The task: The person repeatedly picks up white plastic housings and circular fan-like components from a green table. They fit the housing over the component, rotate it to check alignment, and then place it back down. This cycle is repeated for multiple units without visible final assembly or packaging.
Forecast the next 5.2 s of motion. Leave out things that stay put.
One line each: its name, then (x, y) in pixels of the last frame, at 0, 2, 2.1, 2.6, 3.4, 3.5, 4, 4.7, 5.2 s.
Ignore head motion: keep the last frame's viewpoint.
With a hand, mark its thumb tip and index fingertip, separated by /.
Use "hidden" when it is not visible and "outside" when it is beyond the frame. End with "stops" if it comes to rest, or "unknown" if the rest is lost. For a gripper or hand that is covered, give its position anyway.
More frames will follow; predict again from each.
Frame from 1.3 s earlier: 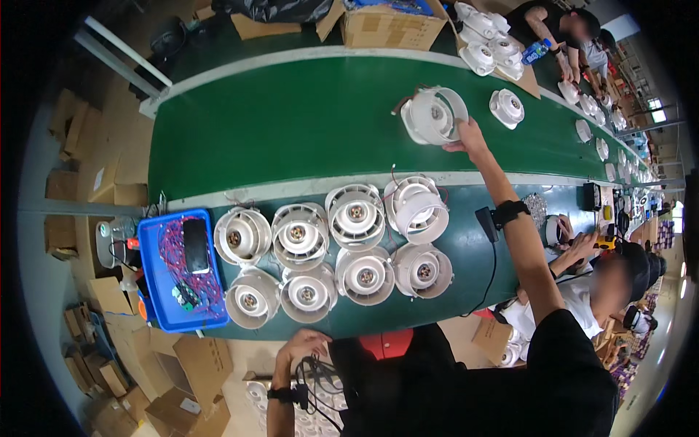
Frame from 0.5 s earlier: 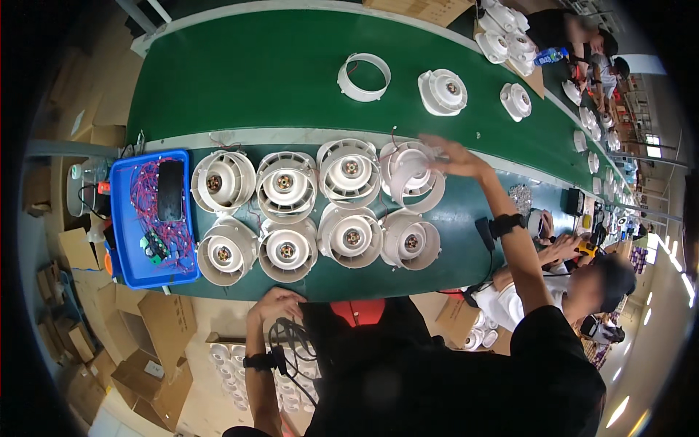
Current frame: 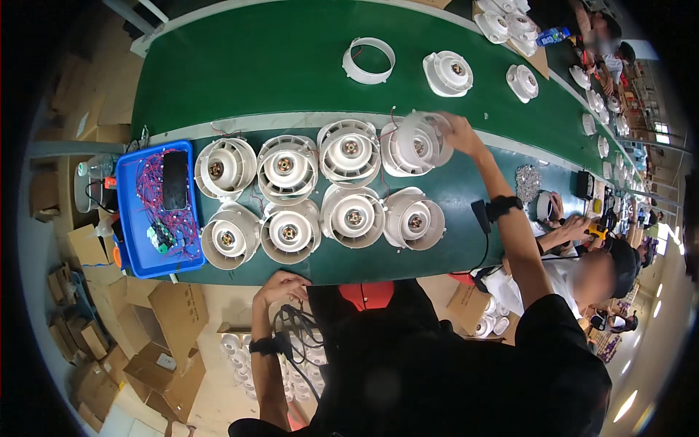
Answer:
white plastic ring housing: (425, 139) (415, 59) (440, 54) stops
white round fan base with motor: (413, 147) (495, 77) stops
white plastic ring housing: (417, 223) (417, 223) (417, 223) (417, 223) (417, 223) (417, 223) (421, 218) (427, 314) (411, 273)
left hand: (301, 282)/(309, 285) (311, 280)/(318, 278) (308, 279)/(315, 276) (310, 274)/(312, 271) (344, 274)/(353, 274) (374, 282)/(382, 281) (418, 226)/(415, 207) (438, 316)/(424, 299) (419, 278)/(393, 255)
right hand: (437, 129)/(428, 117) (310, 77)/(320, 96) (343, 86)/(353, 108) (448, 204)/(446, 200) (456, 186)/(457, 181) (455, 184)/(454, 180) (460, 172)/(455, 166) (473, 185)/(465, 181) (470, 176)/(463, 181)

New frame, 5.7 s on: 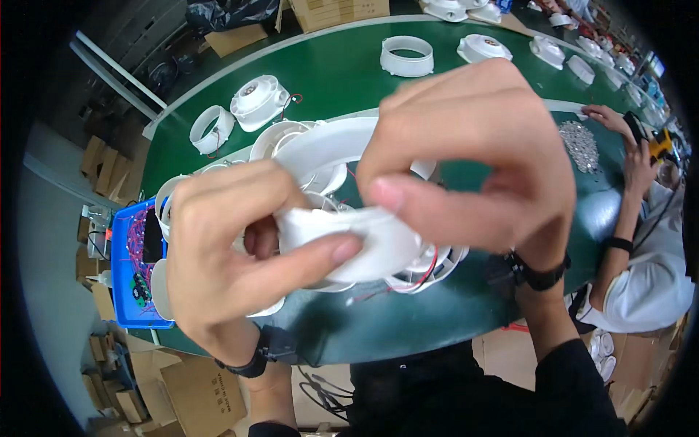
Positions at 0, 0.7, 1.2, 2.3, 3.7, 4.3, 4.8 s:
white plastic ring housing: (355, 202) (388, 129) (416, 140) (416, 229) (413, 229) (405, 233) (406, 234)
left hand: (333, 254)/(284, 231) (376, 142)/(330, 63) (434, 148)/(355, 46) (407, 261)/(330, 166) (391, 266)/(354, 184) (402, 269)/(357, 199) (405, 271)/(359, 202)
right hand: (381, 183)/(382, 181) (409, 78)/(422, 107) (582, 24)/(468, 30) (432, 259)/(443, 163) (451, 243)/(445, 164) (434, 244)/(432, 188) (425, 239)/(433, 209)

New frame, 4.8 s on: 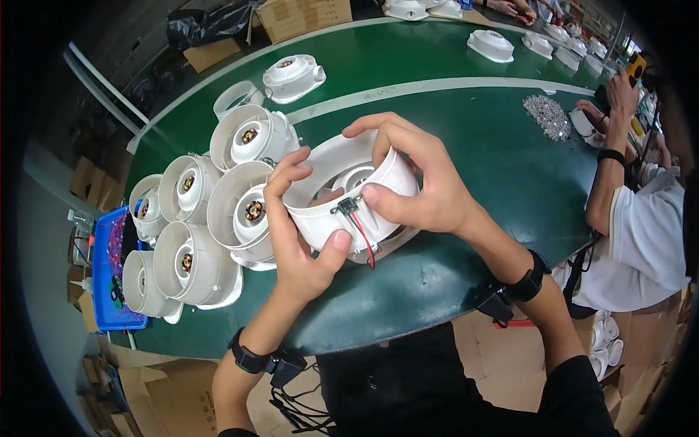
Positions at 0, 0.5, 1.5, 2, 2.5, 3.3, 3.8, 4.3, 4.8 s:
white plastic ring housing: (349, 192) (347, 195) (346, 193) (348, 197) (349, 195) (341, 172) (240, 42) (242, 73) (203, 70)
left hand: (351, 231)/(301, 164) (316, 219)/(299, 183) (341, 222)/(306, 159) (338, 218)/(303, 161) (329, 218)/(308, 174) (314, 208)/(299, 117) (127, 102)/(219, 16) (217, 201)/(214, 61) (204, 192)/(162, 28)
right hand: (372, 198)/(380, 168) (366, 253)/(342, 135) (373, 207)/(356, 152) (378, 215)/(366, 174) (376, 214)/(352, 165) (458, 141)/(361, 82) outside (257, 115)/(297, 64) (256, 40)/(261, 34)

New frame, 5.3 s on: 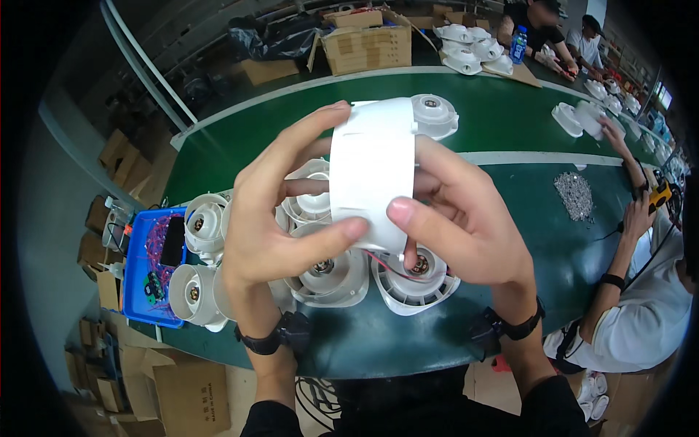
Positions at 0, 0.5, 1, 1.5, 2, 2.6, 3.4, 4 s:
white plastic ring housing: (374, 175) (383, 166) (341, 162) (384, 161) (369, 146) (404, 166) (372, 115) (365, 130)
left hand: (362, 229)/(337, 107) (306, 181)/(318, 122) (358, 222)/(286, 84) (397, 243)/(330, 72) (335, 172)/(260, 76) (400, 250)/(331, 72) (172, 163)/(223, 84) (300, 156)/(270, 80)
right hand: (393, 206)/(370, 159) (405, 192)/(384, 133) (397, 236)/(393, 207) (431, 162)/(396, 138) (437, 169)/(398, 149) (431, 161)/(395, 137) (440, 226)/(413, 175) (417, 183)/(392, 148)

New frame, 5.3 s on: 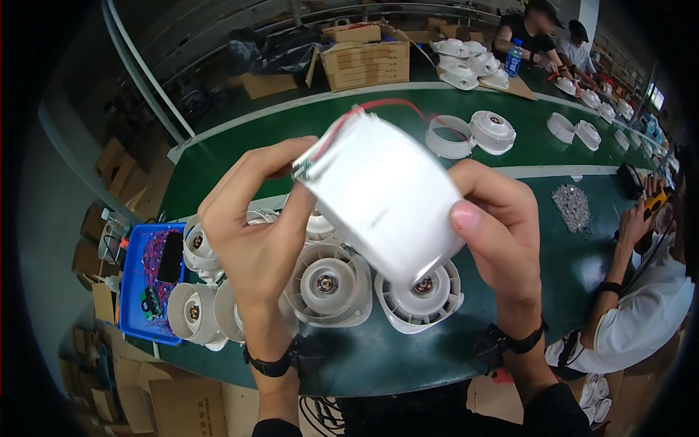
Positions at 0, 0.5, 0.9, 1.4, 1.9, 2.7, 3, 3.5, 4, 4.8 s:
white plastic ring housing: (380, 199) (367, 216) (374, 218) (378, 216) (405, 215) (392, 163) (387, 144) (278, 164) stops
white round fan base with motor: (419, 292) (419, 292) (419, 292) (419, 292) (419, 292) (419, 292) (419, 292) (419, 292) (408, 214) (366, 141)
left hand: (302, 183)/(306, 149) (304, 180)/(312, 147) (305, 183)/(316, 147) (317, 189)/(339, 156) (344, 201)/(373, 167) (263, 211)/(254, 161) (253, 217)/(245, 166) (253, 216)/(246, 167) (249, 227)/(246, 178) (252, 224)/(251, 180)
right hand: (454, 217)/(418, 209) (414, 256)/(407, 179) (432, 214)/(411, 139) (417, 223)/(411, 138) (437, 209)/(429, 116) (435, 139)/(427, 144) (415, 126)/(416, 138) (395, 227)/(378, 218) (425, 184)/(415, 185) (302, 249)/(288, 241)

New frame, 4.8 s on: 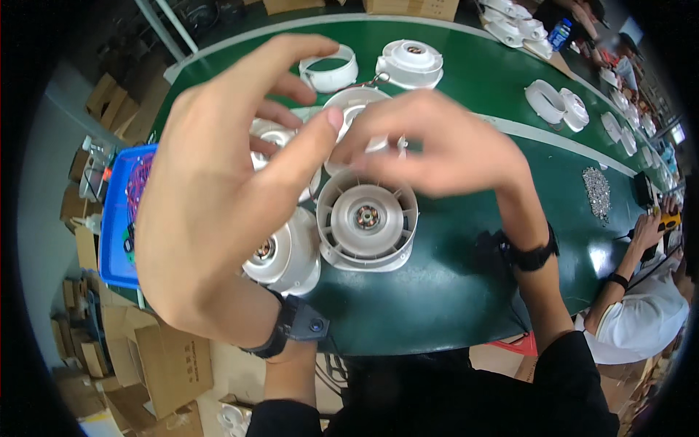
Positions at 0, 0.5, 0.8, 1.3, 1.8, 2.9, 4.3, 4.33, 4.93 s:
white plastic ring housing: (367, 216) (372, 236) (419, 230) (476, 150) (534, 155) (507, 130) (485, 56) (484, 57) (467, 89)
white round fan base with motor: (367, 222) (368, 247) (413, 238) (445, 244) stops
left hand: (312, 119)/(313, 54) (348, 130)/(347, 78) (369, 143)/(382, 83) (426, 103)/(408, 40) (616, 267)/outside (617, 195)/(541, 34) (526, 110)/(496, 55) (519, 115)/(495, 76) (524, 44)/(497, 45)
right hand: (358, 172)/(333, 159) (384, 277)/(339, 232) (442, 265)/(397, 205) (531, 237)/(506, 50) (572, 271)/(620, 68) (553, 235)/(564, 55) (580, 52)/(527, 6) (576, 48)/(526, 7) (561, 110)/(525, 0)

